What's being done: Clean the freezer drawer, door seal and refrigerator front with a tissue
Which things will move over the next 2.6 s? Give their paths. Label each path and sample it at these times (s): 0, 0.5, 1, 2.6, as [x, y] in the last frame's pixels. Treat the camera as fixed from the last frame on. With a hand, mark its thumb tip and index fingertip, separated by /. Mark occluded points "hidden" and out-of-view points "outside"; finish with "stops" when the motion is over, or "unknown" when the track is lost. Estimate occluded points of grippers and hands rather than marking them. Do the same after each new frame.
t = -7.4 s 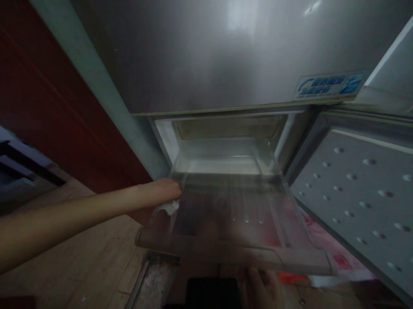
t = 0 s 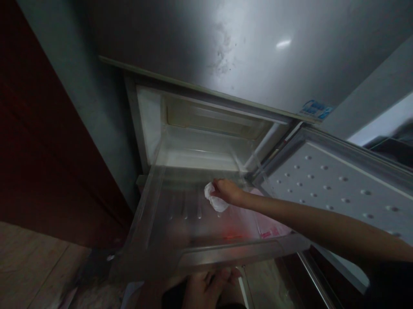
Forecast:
white tissue: [216, 198] [216, 196] [215, 198] [247, 173]
right hand: [212, 194]/[214, 190] [217, 192]/[213, 188] [210, 200]/[215, 192] [248, 167]/[247, 170]

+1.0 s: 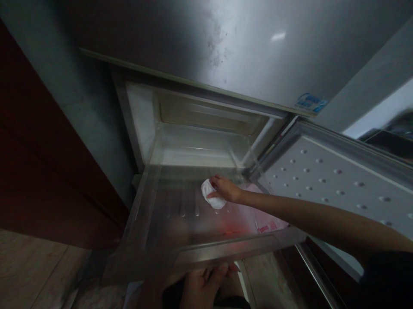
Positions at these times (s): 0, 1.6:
white tissue: [213, 195] [244, 169]
right hand: [208, 197]/[212, 189] [245, 163]/[244, 166]

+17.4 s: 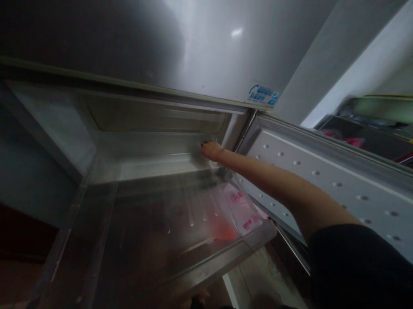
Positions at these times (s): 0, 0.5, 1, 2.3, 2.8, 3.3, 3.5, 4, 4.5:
clear plastic freezer drawer: hidden hidden [158, 222] [165, 221] [166, 224] [167, 227] [161, 230] stops
right hand: [206, 153]/[205, 155] [225, 197]/[224, 202] unknown

